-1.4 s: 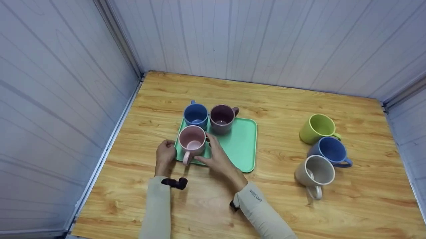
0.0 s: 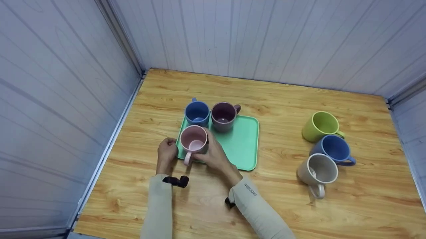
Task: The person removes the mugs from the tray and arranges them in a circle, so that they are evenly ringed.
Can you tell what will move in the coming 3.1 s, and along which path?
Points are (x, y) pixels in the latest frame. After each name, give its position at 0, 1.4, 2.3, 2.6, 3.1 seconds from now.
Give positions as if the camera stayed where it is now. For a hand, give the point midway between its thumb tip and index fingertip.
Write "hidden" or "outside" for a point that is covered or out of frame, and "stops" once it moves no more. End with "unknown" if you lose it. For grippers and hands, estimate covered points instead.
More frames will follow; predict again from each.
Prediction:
pink mug: (194, 141) (231, 144) (260, 149) (268, 152) (275, 154)
right hand: (194, 140) (231, 143) (261, 149) (268, 152) (276, 155)

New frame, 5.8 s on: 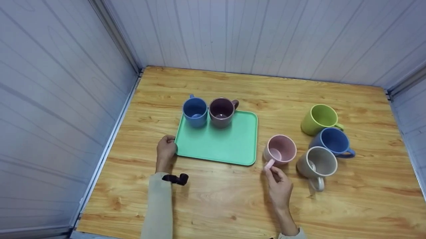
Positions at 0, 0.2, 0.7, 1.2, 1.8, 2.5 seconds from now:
pink mug: (280, 151) (282, 151) (286, 150) stops
right hand: (264, 166) (266, 167) (270, 166) (273, 166) (272, 165) (287, 166)

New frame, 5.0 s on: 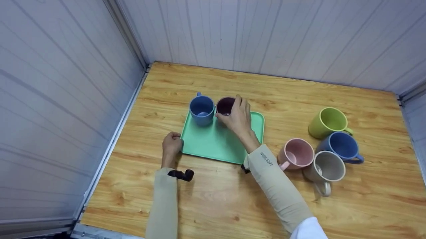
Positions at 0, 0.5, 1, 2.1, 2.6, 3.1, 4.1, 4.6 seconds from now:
dark purple mug: (228, 111) (227, 111) (227, 114) (233, 119) (234, 119) (233, 119) (237, 114) (253, 114)
right hand: (225, 103) (222, 102) (221, 108) (233, 113) (234, 117) (231, 116) (234, 112) (252, 112)

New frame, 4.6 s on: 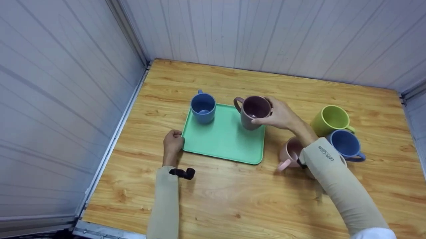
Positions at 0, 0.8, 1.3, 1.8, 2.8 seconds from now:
dark purple mug: (255, 112) (280, 118) (287, 125) stops
right hand: (254, 109) (281, 114) (287, 120) stops

